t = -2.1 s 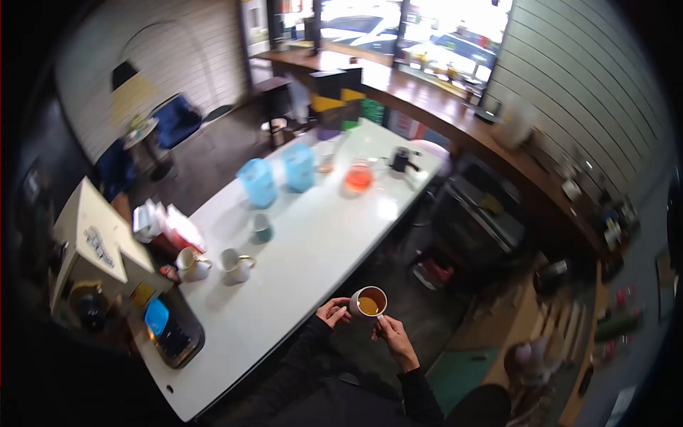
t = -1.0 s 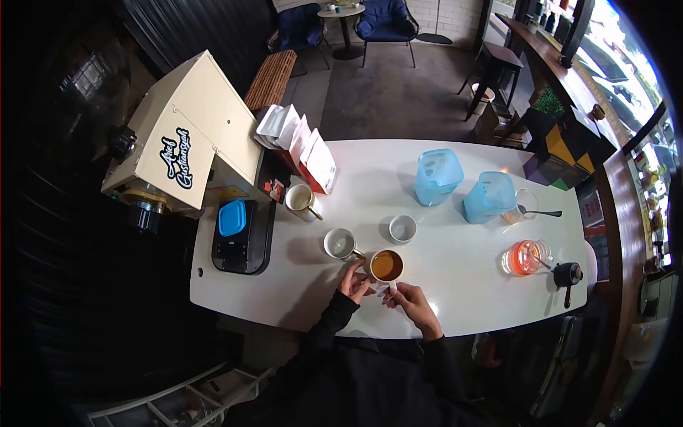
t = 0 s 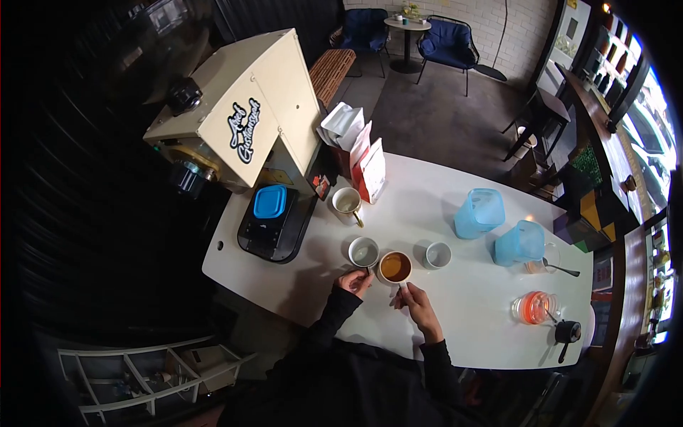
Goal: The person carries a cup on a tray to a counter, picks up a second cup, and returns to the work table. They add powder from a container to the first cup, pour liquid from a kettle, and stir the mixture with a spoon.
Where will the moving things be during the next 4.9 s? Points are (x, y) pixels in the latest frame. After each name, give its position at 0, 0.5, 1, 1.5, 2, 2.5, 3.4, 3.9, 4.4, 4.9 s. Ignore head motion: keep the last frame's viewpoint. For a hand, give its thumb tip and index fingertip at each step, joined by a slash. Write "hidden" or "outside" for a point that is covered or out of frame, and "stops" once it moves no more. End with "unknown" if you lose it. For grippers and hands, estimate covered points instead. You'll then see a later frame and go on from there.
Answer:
white mug of coffee: (395, 268) (370, 250) (363, 238) stops
white cup with gold handle: (363, 253) (339, 237) (332, 228) (330, 222) stops
left hand: (370, 275)/(367, 274) (342, 259)/(340, 259) (333, 250)/(332, 249) (335, 246)/(334, 244) (364, 293)/(361, 290) (405, 296)/(404, 279) (436, 275)/(440, 248) (439, 269)/(439, 237) (432, 279)/(421, 248) (487, 354)/(501, 330)
right hand: (404, 284)/(399, 295) (375, 264)/(370, 276) (365, 252)/(358, 265) (366, 257)/(372, 252) (394, 295)/(393, 293) (422, 341)/(418, 340) (439, 337)/(433, 336) (441, 334)/(434, 335) (446, 353)/(439, 352) (487, 396)/(482, 394)

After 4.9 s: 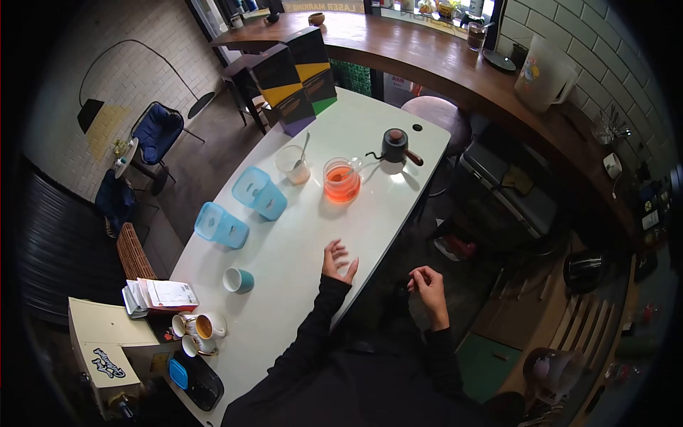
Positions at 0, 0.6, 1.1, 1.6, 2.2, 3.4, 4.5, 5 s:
glass server with red drink: (341, 180) (338, 181) (332, 186) (324, 190) stops
black gooseneck kettle: (395, 146) (395, 146) (395, 146) (393, 145) (393, 151) (390, 151) (380, 147) (378, 147)
left hand: (358, 258)/(336, 237) (353, 183)/(320, 174) (346, 187)/(314, 185) (342, 207)/(305, 199) (348, 218)/(323, 211) (319, 221)/(319, 240) (341, 193)/(306, 181) (337, 191)/(305, 179)
right hand: (414, 268)/(409, 272) (449, 230)/(445, 233) (441, 202)/(438, 204) (400, 157)/(402, 125) (402, 161)/(397, 129) (399, 157)/(393, 128) (392, 151)/(379, 126) (389, 151)/(378, 128)

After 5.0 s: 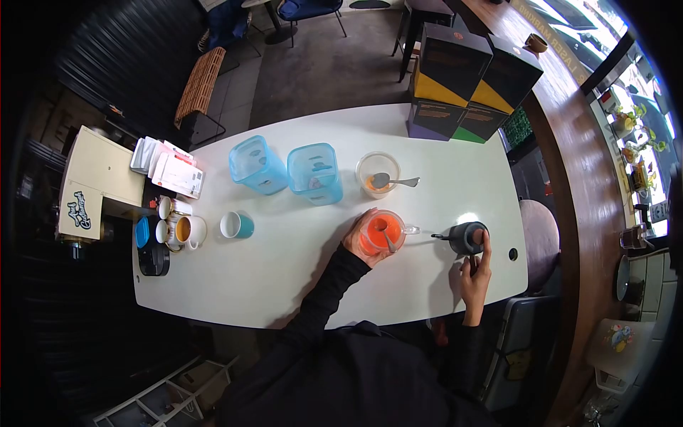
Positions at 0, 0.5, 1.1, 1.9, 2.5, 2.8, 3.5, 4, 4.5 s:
teal cup with white interior: (236, 225) (236, 225) (236, 225) (299, 257) (383, 278) (392, 275) stops
black gooseneck kettle: (467, 238) (466, 236) (465, 229) (464, 228) (465, 235) (469, 243) (454, 249) stops
left hand: (389, 247)/(374, 206) (400, 243)/(369, 197) (248, 229)/(209, 238) (313, 253)/(282, 242) (395, 285)/(391, 259) (404, 281)/(402, 258) stops
right hand: (469, 260)/(485, 231) (467, 250)/(488, 226) (467, 245)/(484, 218) (469, 243)/(485, 216) (470, 255)/(484, 224) (472, 268)/(484, 237) (461, 278)/(457, 250) stops

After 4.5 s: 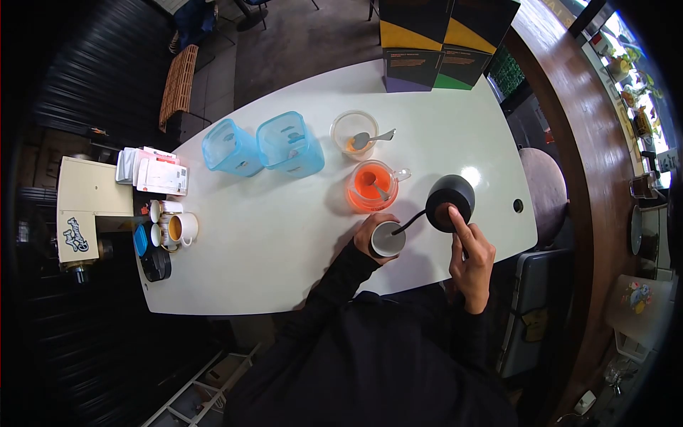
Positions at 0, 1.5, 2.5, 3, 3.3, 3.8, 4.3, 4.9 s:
teal cup with white interior: (388, 239) (403, 234) (386, 244) (381, 258) (385, 266) (401, 353) (392, 418) outside
black gooseneck kettle: (450, 204) (467, 205) (479, 211) (477, 202) stops
left hand: (399, 246)/(393, 219) (407, 242)/(405, 214) (403, 261)/(402, 227) (381, 264)/(393, 235) (374, 271)/(402, 240) (385, 332)/(410, 332) (396, 399)/(409, 398) outside
right hand: (460, 237)/(452, 205) (472, 236)/(473, 202) (480, 233)/(506, 203) (477, 223)/(507, 196) (485, 247)/(524, 230) (385, 363)/(421, 344) (379, 414)/(412, 420) outside

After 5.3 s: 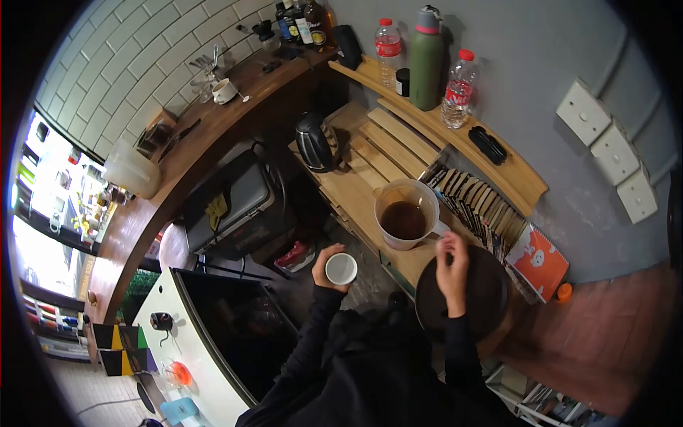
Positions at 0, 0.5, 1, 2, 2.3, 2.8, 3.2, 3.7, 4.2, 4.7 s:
teal cup with white interior: (340, 269) (338, 210) (344, 185) (325, 196) (324, 200) (324, 204) stops
clear plastic pitcher of tea: (407, 213) (408, 215) (379, 200) (338, 192) (333, 191) (327, 190) (325, 189) (328, 190) (327, 190) (333, 192)
left hand: (352, 266)/(341, 248) (348, 209)/(338, 193) (352, 188)/(345, 170) (333, 196)/(325, 182) (332, 199)/(324, 187) (330, 202)/(323, 191) (329, 203)/(322, 193) (332, 204)/(323, 194) stops
right hand: (439, 241)/(443, 232) (444, 218)/(437, 235) (412, 203)/(410, 222) (353, 186)/(365, 200) (345, 186)/(358, 201) (335, 183)/(350, 200) (333, 183)/(351, 199) (338, 185)/(354, 201) (333, 186)/(352, 203) (352, 188)/(364, 203)

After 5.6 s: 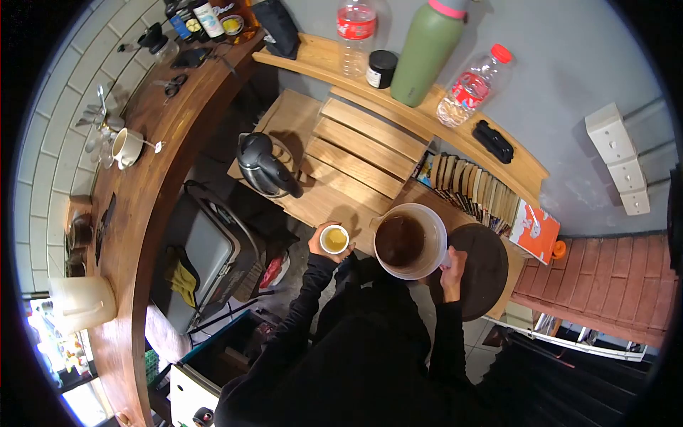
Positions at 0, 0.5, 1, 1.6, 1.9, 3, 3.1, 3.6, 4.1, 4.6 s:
teal cup with white interior: (334, 239) (359, 267) (403, 293) (468, 274) (473, 272) (469, 291) (470, 299) (486, 355) (503, 390) (517, 404)
round dark brown tray: (470, 272) (470, 272) (470, 272) (470, 272) (469, 273) (471, 293) (472, 301) (486, 353) (505, 392) (519, 402)
left hand: (353, 241)/(337, 221) (379, 268)/(363, 250) (420, 295)/(406, 279) (474, 286)/(472, 263) (479, 285)/(477, 261) (457, 262)/(449, 251) (459, 265)/(453, 252) (505, 325)/(507, 310) (531, 367)/(533, 359) (541, 380)/(540, 376)
right hand: (452, 245)/(447, 253) (449, 246)/(437, 261) (474, 262)/(472, 259) (488, 294)/(492, 294) (491, 294)/(493, 296) (485, 326)/(486, 326) (483, 338)/(483, 340) (471, 387)/(472, 386) (480, 419)/(477, 420) outside

